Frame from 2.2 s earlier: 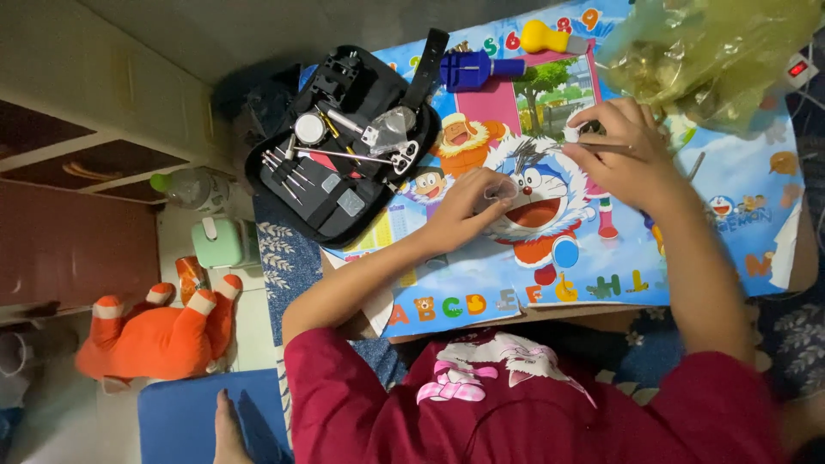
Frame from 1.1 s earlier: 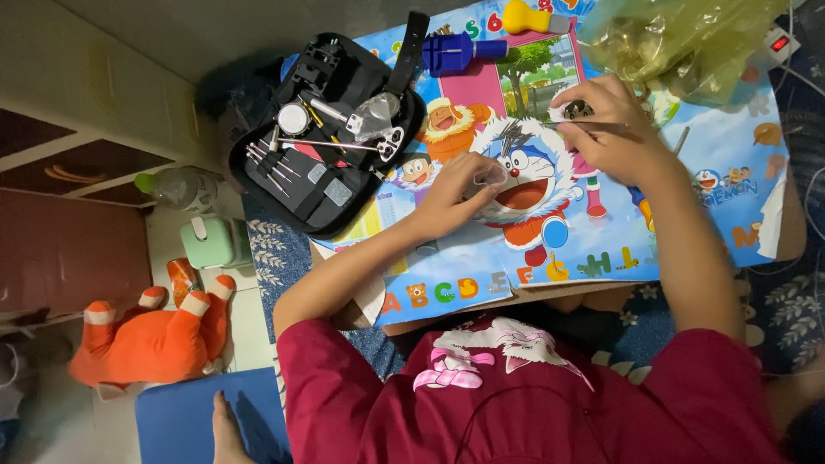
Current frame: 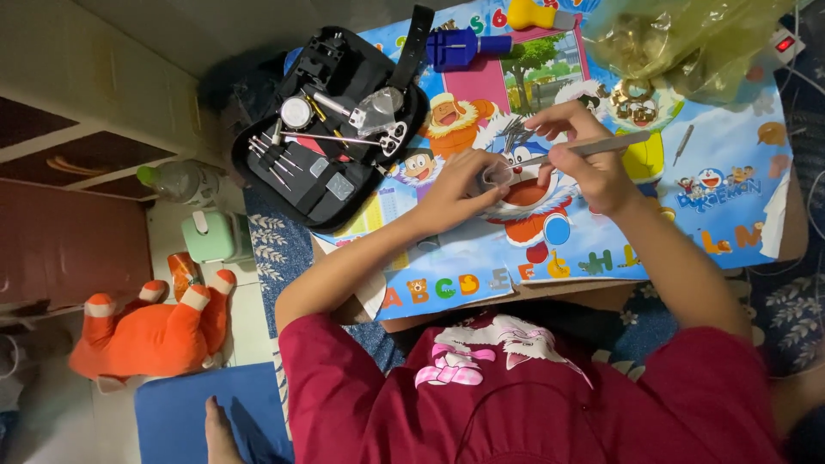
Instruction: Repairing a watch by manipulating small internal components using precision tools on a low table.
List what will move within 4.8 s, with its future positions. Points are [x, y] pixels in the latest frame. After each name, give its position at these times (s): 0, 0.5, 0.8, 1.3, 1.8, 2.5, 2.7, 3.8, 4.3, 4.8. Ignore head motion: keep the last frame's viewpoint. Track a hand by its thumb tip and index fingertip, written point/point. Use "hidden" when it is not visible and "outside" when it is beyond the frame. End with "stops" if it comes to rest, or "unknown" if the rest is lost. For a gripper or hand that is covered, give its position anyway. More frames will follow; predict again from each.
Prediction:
metal tweezers: [584, 151] [612, 110] [602, 114] [592, 113] [592, 105] [529, 153] [524, 157] [588, 149] [564, 126] [555, 124]
small clear plastic container: [495, 175] [497, 176] [498, 178] [497, 176] [483, 168] [467, 171] [481, 176] [473, 178] [477, 172] [477, 170]
left hand: [507, 193]/[507, 169] [503, 193]/[507, 172] [506, 193]/[508, 176] [503, 192]/[505, 173] [488, 183]/[493, 164] [474, 185]/[476, 165] [478, 182]/[480, 167] [477, 169]/[480, 168] [482, 172]/[484, 164] [487, 173]/[489, 162]
right hand: [549, 152]/[530, 138] [589, 118]/[588, 122] [573, 115]/[585, 123] [562, 116]/[567, 109] [567, 110]/[577, 85] [494, 161]/[507, 160] [488, 163]/[502, 163] [553, 141]/[574, 157] [542, 118]/[566, 131] [535, 117]/[554, 128]

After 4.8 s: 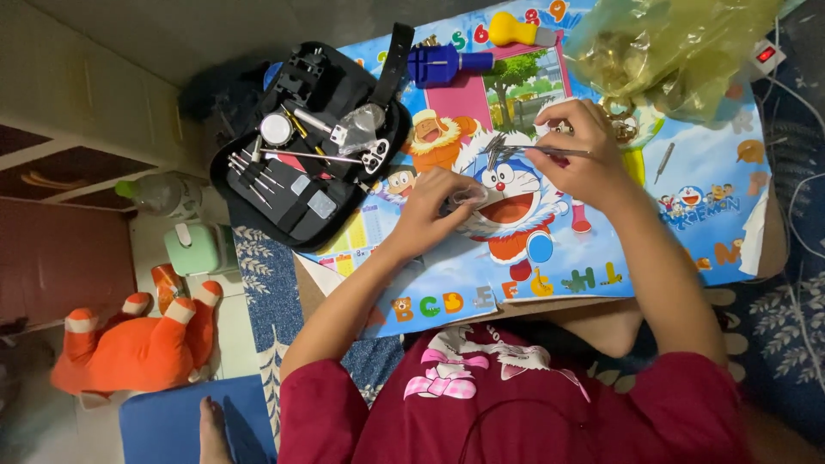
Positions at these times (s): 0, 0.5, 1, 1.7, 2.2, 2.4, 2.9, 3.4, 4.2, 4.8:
metal tweezers: [547, 151] [544, 154] [563, 143] [555, 150] [556, 151] [549, 147] [542, 157] [545, 156] [544, 174] [516, 199]
right hand: [526, 144]/[546, 155] [522, 147]/[543, 162] [532, 141]/[541, 126] [522, 149]/[539, 145] [527, 146]/[539, 152] [528, 141]/[542, 154] [522, 148]/[540, 161] [520, 146]/[529, 144] [522, 172]/[522, 147] [492, 205]/[489, 179]

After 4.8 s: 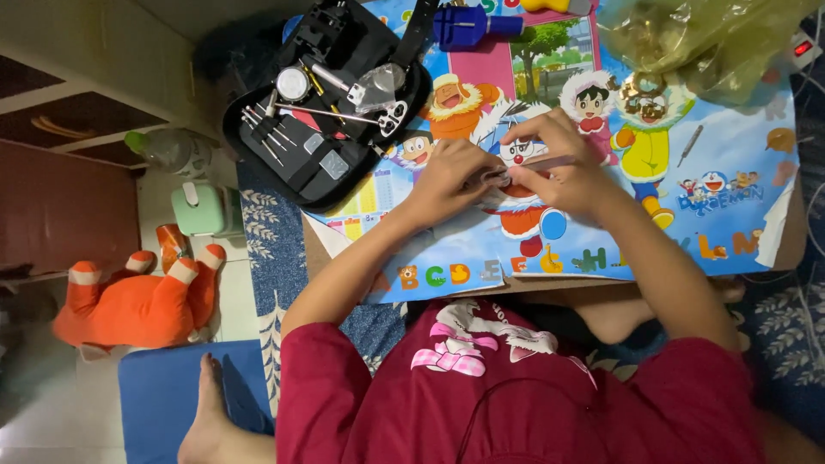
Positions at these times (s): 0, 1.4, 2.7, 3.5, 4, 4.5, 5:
metal tweezers: [535, 166] [582, 146] [555, 139] [550, 146] [577, 118] [524, 148] [519, 164]
small clear plastic container: [496, 178] [488, 172] [481, 159] [483, 170] [446, 132] [441, 127] [462, 132]
left hand: [500, 182]/[502, 167] [494, 183]/[496, 168] [493, 174]/[486, 154] [497, 185]/[495, 172] [460, 139]/[457, 129] [456, 123]/[452, 119] [476, 136]/[472, 126]
right hand: [510, 172]/[509, 143] [560, 157]/[562, 152] [528, 141]/[530, 112] [522, 156]/[516, 146] [553, 112]/[555, 111] [503, 133]/[526, 154] [499, 141]/[517, 161]

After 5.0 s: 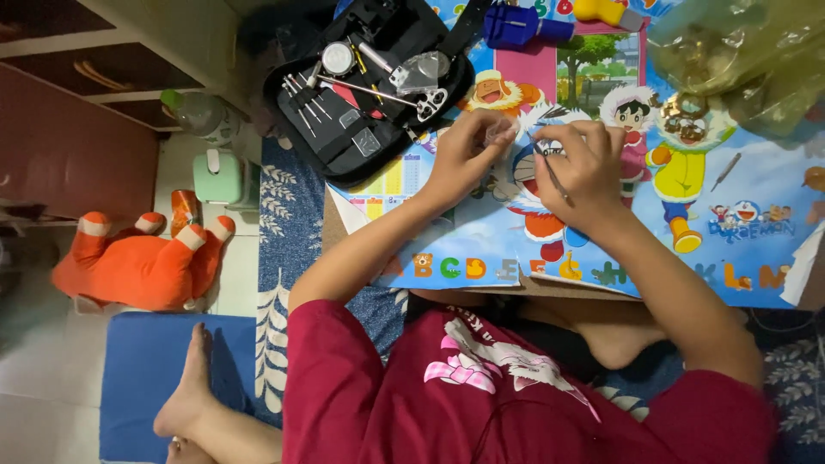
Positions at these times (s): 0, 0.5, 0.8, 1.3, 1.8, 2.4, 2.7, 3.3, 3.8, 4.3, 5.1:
metal tweezers: [550, 171] [561, 171] [562, 172] [567, 171] [597, 159] [584, 153] [557, 170] [541, 172] [532, 172] [532, 176] [540, 186]
small clear plastic container: [499, 131] [503, 143] [505, 148] [502, 147] [495, 142] [484, 115] [460, 102] [460, 99] [461, 101] [467, 104] [471, 106]
left hand: [513, 137]/[510, 127] [523, 154]/[521, 129] [527, 158]/[524, 132] [520, 151]/[518, 131] [515, 144]/[508, 129] [490, 125]/[482, 98] [469, 107]/[460, 88] [468, 103]/[462, 84] [471, 105]/[466, 87] [473, 111]/[470, 93] [476, 114]/[473, 94]
right hand: [534, 146]/[549, 168] [543, 159]/[548, 171] [546, 159]/[551, 183] [550, 159]/[567, 201] [578, 140]/[593, 187] [560, 135]/[579, 168] [532, 150]/[555, 170] [525, 155]/[542, 180] [513, 158]/[536, 180] [524, 166]/[534, 177] [530, 163]/[532, 172]

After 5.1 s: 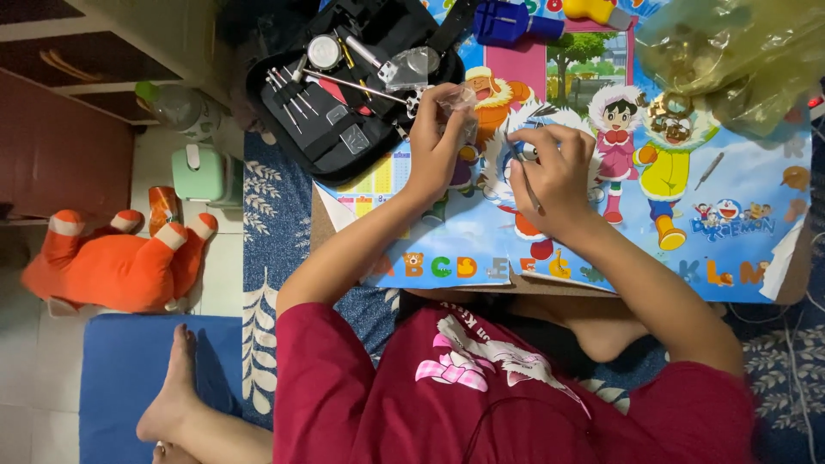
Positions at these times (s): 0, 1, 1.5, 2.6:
metal tweezers: [526, 184] [554, 181] [545, 168] [562, 161]
small clear plastic container: [458, 103] [500, 132] [487, 116] [498, 130]
left hand: [462, 111]/[459, 91] [514, 144]/[506, 113] [498, 128]/[485, 94] [514, 143]/[501, 113]
right hand: [516, 162]/[518, 171] [537, 166]/[548, 191] [529, 144]/[545, 170] [548, 144]/[546, 180]

